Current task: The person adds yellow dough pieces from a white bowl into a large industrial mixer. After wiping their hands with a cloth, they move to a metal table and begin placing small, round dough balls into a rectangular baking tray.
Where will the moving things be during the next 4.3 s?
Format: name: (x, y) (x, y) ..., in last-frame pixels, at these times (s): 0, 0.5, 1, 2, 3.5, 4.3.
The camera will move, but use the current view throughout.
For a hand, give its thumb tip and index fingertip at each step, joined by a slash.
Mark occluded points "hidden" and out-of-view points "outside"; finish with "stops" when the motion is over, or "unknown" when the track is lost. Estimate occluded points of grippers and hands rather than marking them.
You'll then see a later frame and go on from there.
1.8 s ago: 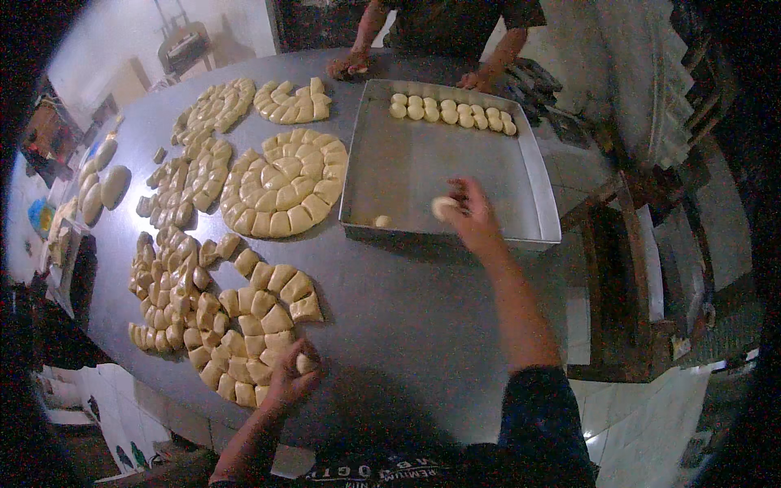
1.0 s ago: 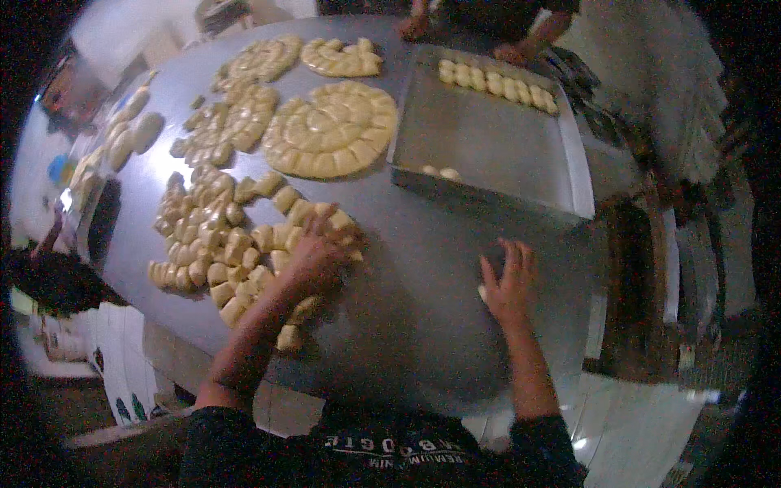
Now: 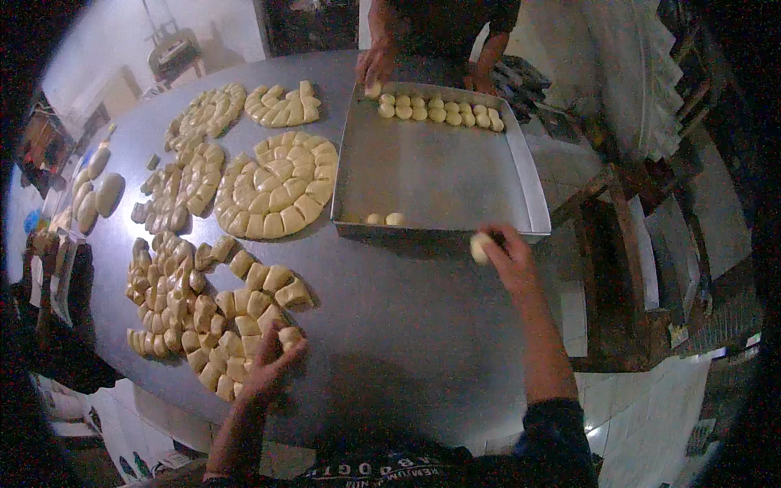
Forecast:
small dough ball: (482, 248) (413, 220) stops
small dough ball: (289, 337) (385, 338) (412, 283) (447, 207) (432, 220) (432, 220)
small dough ball: hidden hidden hidden (319, 335) (470, 342) (451, 222)
small dough ball: hidden hidden hidden hidden (340, 344) (391, 361)
left hand: (305, 348)/(293, 328) (361, 363)/(383, 346) (304, 299)/(308, 282) (340, 341)/(327, 330) (333, 336)/(316, 331) (367, 358)/(377, 346)
right hand: (482, 245)/(484, 232) (385, 346)/(369, 323) (419, 362)/(422, 351) (443, 203)/(450, 182) (473, 314)/(477, 309) (418, 377)/(407, 351)

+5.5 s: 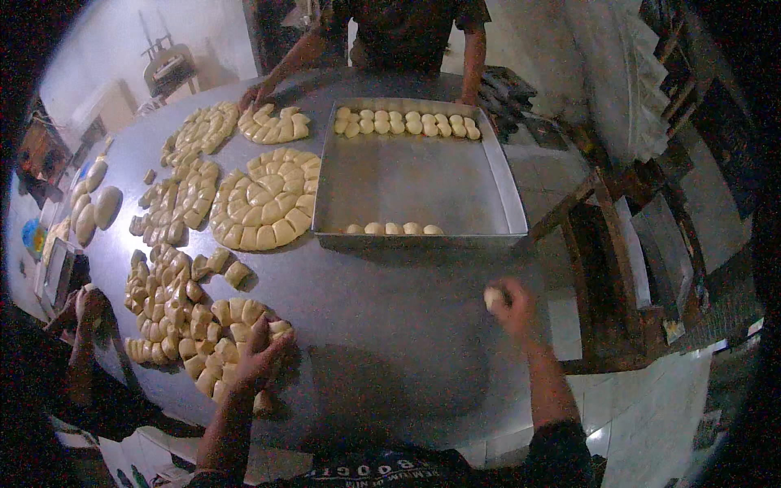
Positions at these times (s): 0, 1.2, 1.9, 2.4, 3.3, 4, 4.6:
small dough ball: (494, 298) (455, 236) stops
small dough ball: (279, 331) (466, 321) (495, 255) (474, 237) stops
small dough ball: hidden hidden (270, 331) (374, 329) (458, 354) (477, 297) (494, 238)
small dough ball: hidden hidden hidden hidden (320, 325) (284, 329) (434, 347)
left hand: (297, 336)/(288, 327) (301, 302)/(299, 290) (300, 339)/(287, 328) (345, 345)/(364, 330) (330, 332)/(328, 320) (304, 331)/(294, 327) (228, 264)/(221, 252)
right hand: (489, 297)/(493, 284) (445, 318)/(451, 310) (495, 258)/(498, 241) (398, 321)/(390, 295) (455, 340)/(463, 330) (493, 225)/(500, 206) (427, 330)/(434, 311)

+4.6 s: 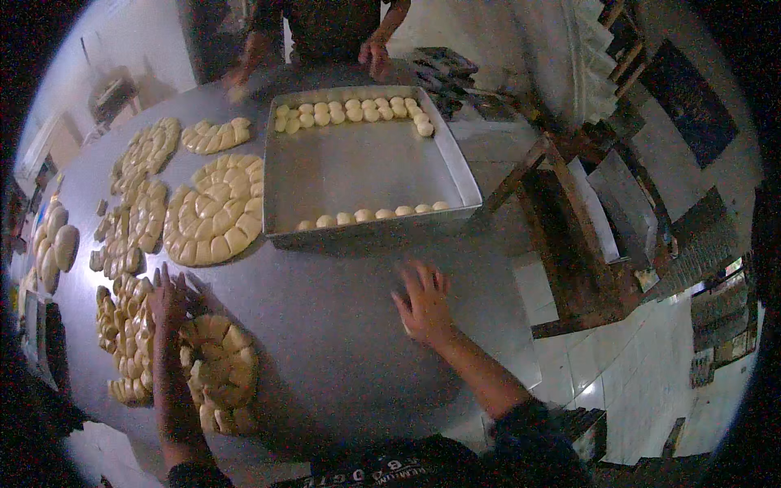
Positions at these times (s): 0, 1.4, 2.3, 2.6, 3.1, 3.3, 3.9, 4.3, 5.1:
small dough ball: (408, 327) (458, 209) stops
small dough ball: hidden (277, 331) (409, 291) (446, 278) (346, 168) (291, 215) stops
small dough ball: hidden hidden hidden (286, 270) (262, 344) (250, 352) hidden hidden (309, 211)
small dough ball: hidden hidden hidden hidden hidden hidden hidden (291, 348) (240, 335)
left hand: (192, 281)/(184, 270) (301, 326)/(295, 321) (261, 339)/(263, 326) (296, 287)/(286, 283) (266, 349)/(250, 330) (235, 334)/(242, 334) (269, 363)/(259, 336) (296, 356)/(290, 344) (265, 329)/(256, 323)
right hand: (397, 311)/(400, 292) (476, 179)/(475, 168) (415, 280)/(425, 274) (426, 289)/(430, 282) (350, 172)/(353, 160) (306, 203)/(302, 197) (394, 330)/(394, 310) (395, 317)/(404, 308) (326, 192)/(326, 179)

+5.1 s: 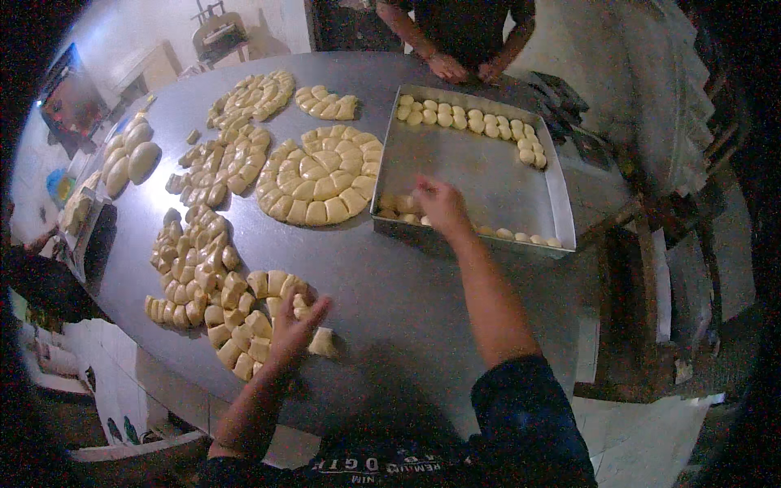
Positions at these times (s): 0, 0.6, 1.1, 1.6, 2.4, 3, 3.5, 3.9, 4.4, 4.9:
small dough ball: (300, 305) hidden hidden (508, 238) (418, 203) stops
small dough ball: (322, 343) (346, 349) (374, 355) (284, 319) (474, 331) (504, 322) (498, 190) (436, 206) stops
small dough ball: hidden hidden hidden hidden hidden (343, 299) (336, 311) (387, 344) (443, 356) (517, 306)
small dough ball: hidden hidden hidden hidden hidden hidden hidden hidden (353, 378) (327, 347)
left hand: (328, 306)/(320, 298) (336, 358)/(342, 340) (378, 378)/(382, 334) (311, 312)/(301, 306) (284, 280)/(271, 258) (344, 298)/(347, 284) (343, 325)/(336, 293) (373, 355)/(373, 336) (364, 383)/(354, 376) (353, 362)/(341, 354)
right hand: (420, 191)/(422, 178) (473, 320)/(480, 302) (468, 331)/(479, 326) (513, 239)/(515, 228) (475, 304)/(486, 284) (488, 318)/(496, 309) (497, 194)/(503, 182) (405, 339)/(398, 313) (445, 339)/(452, 325) (495, 311)/(503, 306)

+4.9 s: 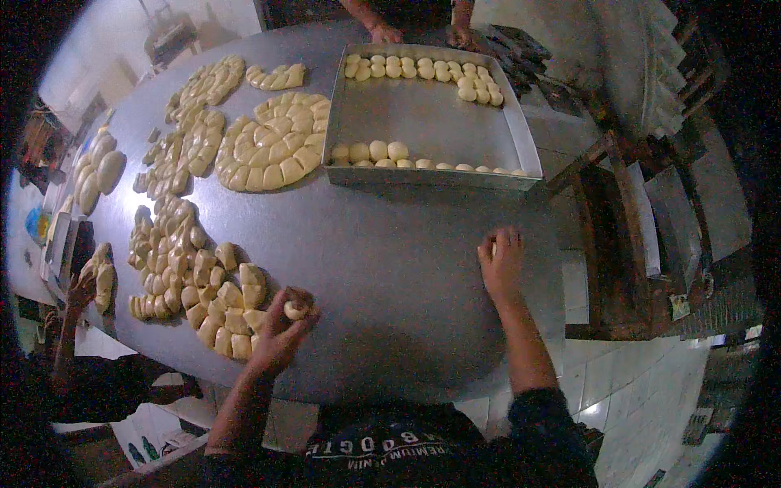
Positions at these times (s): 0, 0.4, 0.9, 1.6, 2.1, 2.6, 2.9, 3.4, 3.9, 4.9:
small dough ball: (493, 249) (481, 170) (420, 155) stops
small dough ball: (295, 310) (265, 306) (381, 300) (455, 283) (498, 272) (441, 158) stops
small dough ball: hidden hidden hidden (273, 273) (281, 272) (359, 278) (463, 316) (477, 298) (489, 281) (464, 162)
small dough ball: hidden hidden hidden hidden hidden (328, 285) (258, 291) (310, 301) (275, 301) hidden
left hand: (321, 320)/(309, 314) (292, 295)/(277, 296) (350, 324)/(362, 299) (281, 286)/(272, 271) (271, 277)/(278, 267) (339, 300)/(336, 274) (282, 300)/(277, 287) (317, 331)/(308, 297) (305, 301)/(289, 295) (278, 377)/(280, 358)
right hand: (469, 254)/(476, 248) (491, 172)/(496, 158) (383, 306)/(375, 283) (462, 240)/(470, 236) (490, 266)/(495, 250) (390, 220)/(390, 196) (460, 313)/(460, 290) (466, 239)/(479, 234) (486, 274)/(491, 260) (443, 275)/(451, 256)

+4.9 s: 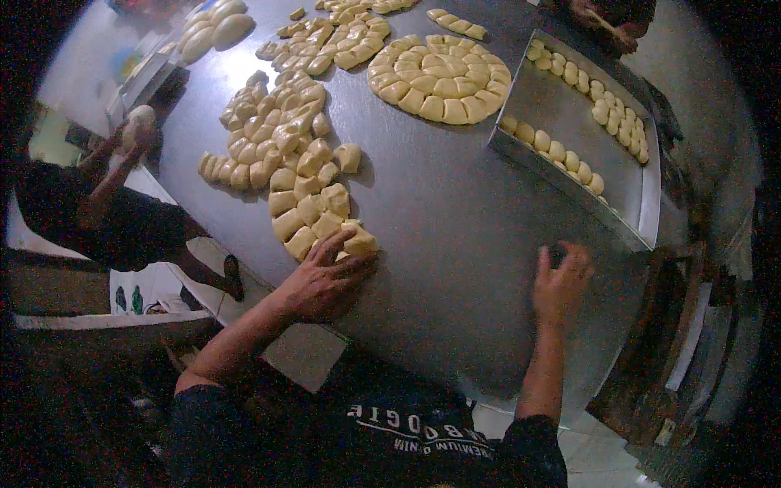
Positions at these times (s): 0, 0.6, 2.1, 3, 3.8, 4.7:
small dough ball: hidden (591, 272) (613, 194) stops
small dough ball: hidden (422, 274) hidden (624, 206) stops
small dough ball: hidden hidden (385, 255) (406, 233) (572, 298) (636, 215)
clump of cut dough pieces: (309, 217) (309, 217) (309, 217) (309, 217) (307, 232) (352, 210)
left hand: (350, 290)/(365, 271) (458, 295)/(454, 280) (386, 272)/(395, 255) (417, 237)/(412, 228) (290, 247)/(269, 227) (357, 205)/(340, 159)
right hand: (543, 269)/(556, 255) (570, 275)/(577, 271) (561, 259)/(573, 257) (638, 192)/(643, 187) (556, 288)/(566, 288) (645, 210)/(648, 204)

